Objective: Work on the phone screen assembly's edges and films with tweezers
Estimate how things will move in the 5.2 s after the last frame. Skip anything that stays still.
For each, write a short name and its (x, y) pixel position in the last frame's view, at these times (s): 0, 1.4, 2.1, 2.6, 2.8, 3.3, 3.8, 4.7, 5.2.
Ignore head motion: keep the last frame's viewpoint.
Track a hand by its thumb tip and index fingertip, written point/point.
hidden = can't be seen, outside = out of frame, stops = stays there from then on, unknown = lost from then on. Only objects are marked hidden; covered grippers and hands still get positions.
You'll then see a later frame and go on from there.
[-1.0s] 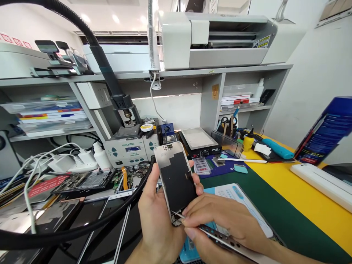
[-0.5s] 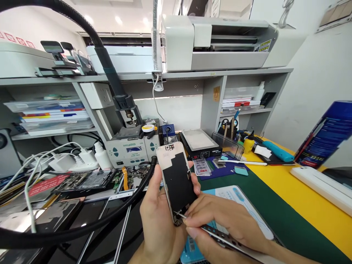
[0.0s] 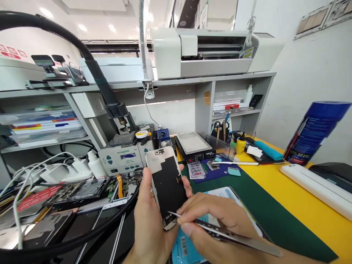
metal tweezers: (223, 233) (223, 228) (224, 235) (214, 236) (209, 236) (222, 233) (216, 235) (222, 234) (221, 235)
left hand: (156, 170)/(180, 170) (153, 171)/(180, 168) (149, 170)/(181, 168) (144, 172)/(177, 170) (145, 172)/(176, 173) (149, 170)/(177, 170) (144, 171)/(177, 168) stops
right hand: (192, 221)/(183, 225) (193, 213)/(188, 221) (193, 219)/(187, 226) (188, 217)/(179, 224) (187, 217)/(178, 223) (191, 216)/(184, 221) (189, 216)/(181, 222) (192, 215)/(186, 220) (192, 215)/(184, 222)

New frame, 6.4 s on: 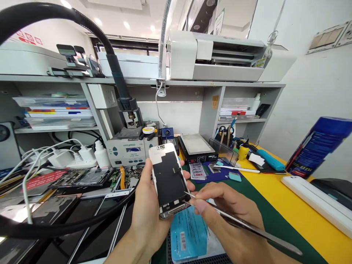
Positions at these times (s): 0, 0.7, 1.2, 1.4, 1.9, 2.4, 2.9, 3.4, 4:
phone screen assembly: (169, 179) (172, 181) (183, 174) (183, 176) (175, 174) (174, 175) (179, 153) (176, 149) (185, 165)
metal tweezers: (238, 221) (228, 223) (232, 207) (230, 198) (225, 195) (223, 202) (229, 188) (230, 189) (235, 197)
left hand: (159, 161)/(182, 165) (163, 164)/(179, 170) (174, 162)/(185, 173) (176, 163)/(182, 176) (176, 163)/(182, 176) (178, 165)/(184, 177) (174, 164)/(169, 163) (173, 165)/(168, 160) (180, 174)/(176, 172)
right hand: (199, 203)/(197, 206) (198, 200)/(191, 189) (200, 187)/(194, 182) (199, 184)/(193, 188) (195, 187)/(193, 196) (196, 191)/(188, 191) (199, 176)/(198, 185) (198, 177)/(198, 186) (198, 183)/(199, 190)

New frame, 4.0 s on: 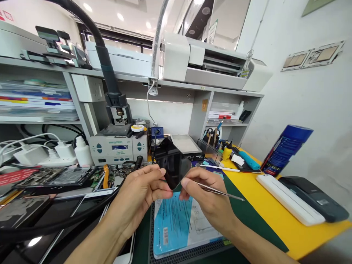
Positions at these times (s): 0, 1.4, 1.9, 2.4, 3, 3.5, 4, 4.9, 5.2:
phone screen assembly: (172, 163) (177, 168) (179, 169) (173, 163) (165, 150) (145, 168) (148, 174) stops
metal tweezers: (215, 191) (218, 190) (218, 190) (218, 186) (215, 181) (198, 221) (213, 217) (212, 225) (210, 224)
left hand: (167, 171)/(163, 170) (171, 178)/(172, 178) (172, 180)/(174, 181) (168, 171)/(164, 169) (165, 162)/(157, 153) (156, 168)/(161, 154) (150, 162)/(168, 159) (151, 162)/(174, 167) (149, 163)/(175, 169)
right hand: (183, 179)/(184, 186) (186, 174)/(182, 190) (186, 171)/(181, 191) (189, 168)/(181, 184) (187, 172)/(184, 180) (179, 201)/(175, 197) (178, 205)/(172, 208) (182, 208)/(176, 208) (182, 208)/(174, 206)

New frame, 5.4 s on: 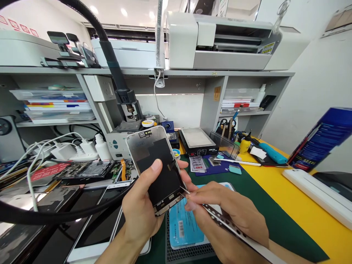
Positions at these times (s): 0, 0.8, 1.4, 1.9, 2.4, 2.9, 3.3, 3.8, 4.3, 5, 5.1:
phone screen assembly: (156, 169) (161, 169) (160, 168) (154, 167) (156, 169) (158, 169) (160, 170) (157, 174) (159, 177) stops
metal tweezers: (229, 227) (227, 211) (229, 211) (236, 222) (235, 224) (233, 225) (238, 223) (232, 214) (241, 198) (236, 191) (235, 192)
left hand: (160, 159)/(185, 164) (163, 155)/(182, 164) (163, 159)/(183, 162) (152, 153)/(177, 159) (156, 153)/(177, 162) (160, 155)/(180, 163) (158, 154)/(179, 163) (162, 158)/(177, 160) (161, 156)/(177, 159) (160, 155)/(177, 162) (159, 155)/(177, 163)
right hand: (195, 206)/(189, 205) (192, 192)/(186, 196) (194, 195)/(189, 198) (199, 197)/(195, 199) (196, 200)/(192, 201) (197, 202)/(191, 202) (200, 198)/(196, 201) (203, 190)/(198, 187) (203, 176)/(202, 173) (201, 172)/(201, 168) (201, 171)/(200, 168)

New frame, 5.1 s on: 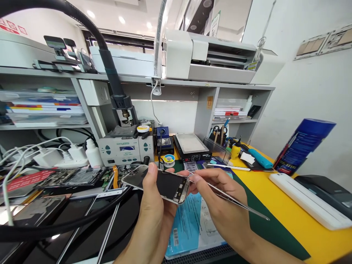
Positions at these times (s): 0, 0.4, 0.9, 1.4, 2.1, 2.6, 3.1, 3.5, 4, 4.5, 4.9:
phone screen assembly: (157, 183) (153, 182) (155, 179) (154, 181) (151, 188) (150, 188) (150, 186) (148, 184) (142, 184) stops
metal tweezers: (227, 197) (220, 201) (226, 186) (227, 186) (234, 208) (233, 209) (222, 206) (232, 204) (226, 205) (224, 207) (225, 209)
left hand: (155, 162)/(172, 169) (149, 161)/(173, 169) (176, 175)/(176, 163) (175, 181)/(174, 161) (180, 192)/(177, 166) (176, 183)/(169, 164) (172, 176)/(167, 161) (171, 174)/(159, 159) (165, 176)/(158, 158) (166, 174)/(163, 161) (166, 176)/(165, 162)
right hand: (195, 177)/(195, 174) (192, 186)/(187, 182) (197, 175)/(193, 175) (198, 173)/(195, 173) (206, 189)/(204, 190) (205, 192)/(201, 189) (206, 194)/(199, 182) (205, 187)/(201, 178) (206, 193)/(201, 185) (206, 193)/(198, 188) (207, 195)/(198, 190)

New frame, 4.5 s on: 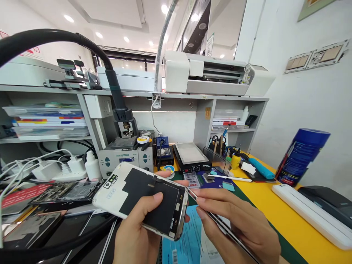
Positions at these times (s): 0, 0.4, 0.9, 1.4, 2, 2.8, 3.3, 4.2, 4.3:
phone screen assembly: (141, 200) (143, 201) (147, 202) (150, 204) (153, 207) stops
metal tweezers: (223, 226) (224, 228) (222, 230) (237, 231) (229, 225) (228, 225) (223, 218) (222, 213) (225, 215)
left hand: (164, 189)/(163, 174) (165, 192)/(164, 176) (161, 190)/(167, 178) (152, 180)/(171, 182) (143, 172)/(172, 189) (144, 173)/(179, 195) stops
right hand: (205, 209)/(197, 205) (206, 212)/(196, 207) (205, 214)/(196, 212) (203, 216)/(196, 216) (206, 237)/(198, 227) (204, 238)/(196, 233) (201, 227)/(196, 227) (205, 221)/(201, 220) (206, 225)/(202, 221)

